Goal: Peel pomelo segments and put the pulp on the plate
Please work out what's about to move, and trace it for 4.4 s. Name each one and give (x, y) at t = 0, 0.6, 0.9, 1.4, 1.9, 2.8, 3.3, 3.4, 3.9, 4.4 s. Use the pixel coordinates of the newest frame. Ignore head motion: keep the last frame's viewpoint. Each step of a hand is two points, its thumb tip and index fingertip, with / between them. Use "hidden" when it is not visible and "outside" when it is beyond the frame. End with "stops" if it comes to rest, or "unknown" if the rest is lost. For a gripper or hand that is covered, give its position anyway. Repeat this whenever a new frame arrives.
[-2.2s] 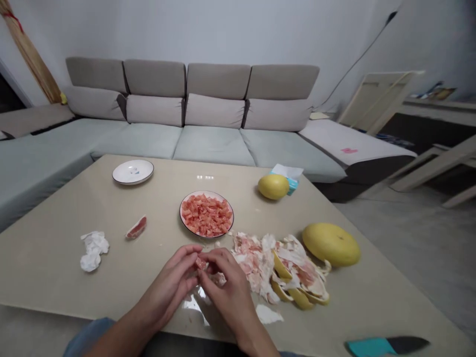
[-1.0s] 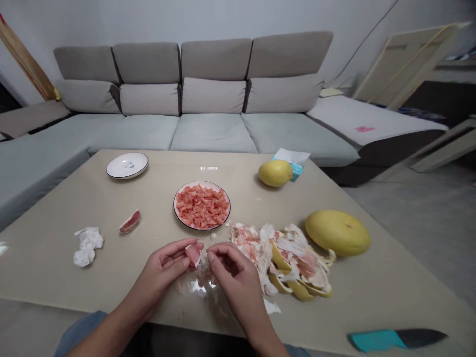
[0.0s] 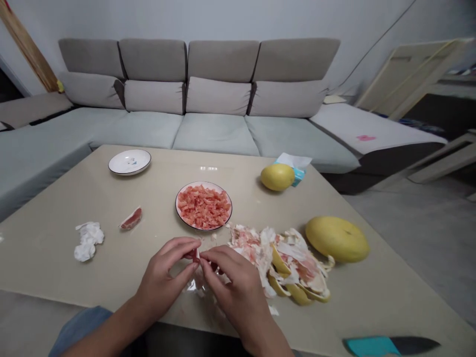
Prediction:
left hand: (196, 262)/(204, 245) (196, 262)/(204, 245) (195, 262)/(204, 246) (199, 268)/(206, 258) (188, 257)/(195, 256) (179, 249)/(182, 252) (192, 255)/(194, 259) (192, 256)/(194, 259) (187, 256)/(193, 260) (189, 246)/(186, 253)
right hand: (207, 261)/(197, 259) (207, 262)/(198, 260) (207, 261)/(198, 261) (208, 263)/(202, 269) (204, 262)/(199, 268) (211, 256)/(205, 260) (203, 261)/(198, 267) (204, 261)/(198, 266) (198, 257)/(194, 257) (206, 248)/(203, 257)

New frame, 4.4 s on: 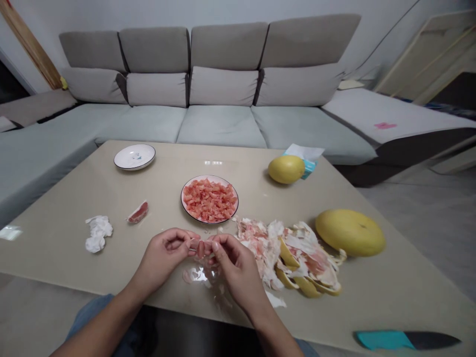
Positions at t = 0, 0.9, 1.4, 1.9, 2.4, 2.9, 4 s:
small pink pomelo segment: (201, 248) (198, 238) (196, 244) (196, 246) (196, 248) (191, 242) (202, 243)
left hand: (195, 239)/(193, 245) (190, 230)/(199, 237) (195, 236)/(196, 243) (196, 238)/(196, 244) (197, 243)/(195, 246) (195, 236)/(194, 240) (200, 242)/(200, 243)
right hand: (212, 240)/(210, 249) (213, 244)/(208, 248) (212, 239)/(210, 246) (205, 243)/(201, 246) (206, 243)/(203, 248) (210, 239)/(210, 229) (200, 245)/(202, 238)

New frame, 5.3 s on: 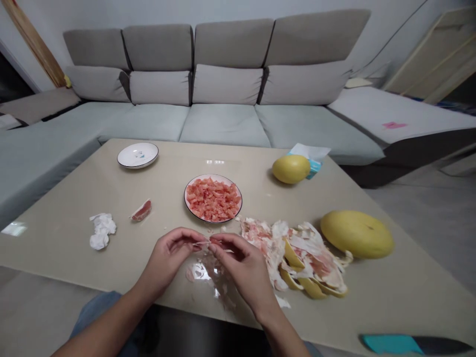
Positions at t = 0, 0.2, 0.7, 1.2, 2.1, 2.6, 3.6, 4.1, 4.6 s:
small pink pomelo segment: (205, 244) (209, 242) (206, 246) (209, 245) (211, 243) (206, 244) (209, 241) (207, 253) (210, 255)
left hand: (197, 241)/(201, 239) (203, 247)/(202, 247) (200, 248)/(204, 254) (197, 250)/(200, 258) (198, 247)/(206, 234) (195, 246)/(202, 246) (200, 244)/(202, 245) (200, 243)/(200, 244) (205, 252)/(203, 255)
right hand: (212, 244)/(211, 240) (212, 246)/(208, 242) (209, 248)/(203, 246) (210, 245)/(209, 240) (213, 244)/(210, 241) (208, 247)/(206, 240) (207, 252)/(207, 230) (206, 260)/(202, 249) (204, 264)/(203, 247)

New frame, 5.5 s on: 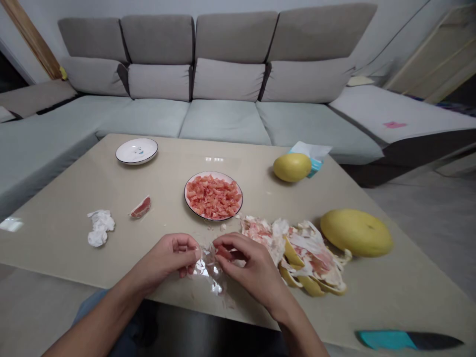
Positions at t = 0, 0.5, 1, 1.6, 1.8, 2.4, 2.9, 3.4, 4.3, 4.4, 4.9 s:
small pink pomelo segment: (222, 253) (220, 247) (215, 247) (205, 240) (207, 241) (210, 248) (211, 251) (209, 248) (212, 246) (213, 245) (210, 243)
left hand: (206, 256)/(199, 259) (204, 259)/(204, 271) (201, 240)/(207, 242) (204, 235)/(205, 238) (207, 237)/(207, 239) (211, 252)/(208, 248) (209, 247)/(209, 246) (209, 246)/(207, 239) stops
right hand: (221, 255)/(213, 248) (217, 254)/(213, 242) (214, 252)/(208, 234) (222, 247)/(217, 254) (221, 241)/(217, 244) (209, 253)/(210, 249) (215, 246)/(215, 247) (210, 247)/(210, 241) (219, 237)/(217, 240) (219, 235)/(217, 239) (222, 232)/(219, 237)

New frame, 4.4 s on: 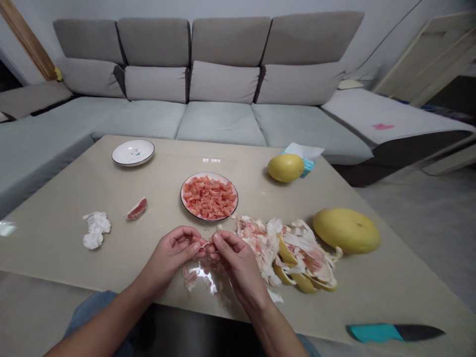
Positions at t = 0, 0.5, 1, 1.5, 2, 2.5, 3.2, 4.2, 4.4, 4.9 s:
small pink pomelo segment: (207, 245) (204, 243) (207, 249) (204, 250) (200, 247) (193, 238) (205, 245) (202, 243) (199, 240) (198, 238)
left hand: (204, 243)/(200, 239) (204, 243)/(200, 239) (213, 254)/(205, 247) (212, 252)/(202, 246) (206, 247)/(200, 241) (199, 243)/(194, 236) (204, 249)/(202, 246) (203, 244)/(199, 238) stops
right hand: (213, 235)/(211, 239) (216, 232)/(213, 237) (218, 230)/(216, 236) (226, 229)/(223, 230) (221, 215)/(222, 212) (213, 225)/(208, 219) (209, 244)/(209, 248) (214, 240)/(215, 241) (211, 244)/(215, 242) (212, 244)/(211, 240)

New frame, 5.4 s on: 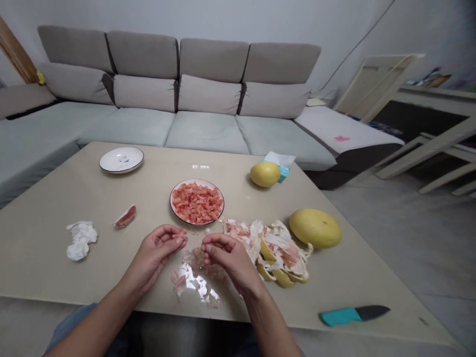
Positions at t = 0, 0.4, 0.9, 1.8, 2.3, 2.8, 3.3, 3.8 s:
small pink pomelo segment: (183, 236) (187, 240) (189, 242) (191, 240) (186, 237) (188, 241) (191, 244) (193, 246)
left hand: (183, 238)/(181, 233) (190, 243)/(187, 237) (187, 245)/(188, 244) (189, 243)/(186, 240) (183, 236)/(180, 234) (189, 240)/(185, 232) (193, 248)/(190, 244) (191, 245)/(188, 242)
right hand: (203, 245)/(202, 244) (208, 214)/(200, 203) (193, 240)/(190, 243) (193, 245)/(191, 247) (197, 243)/(194, 247) (207, 252)/(203, 257) (196, 245)/(194, 236) (195, 241)/(194, 242)

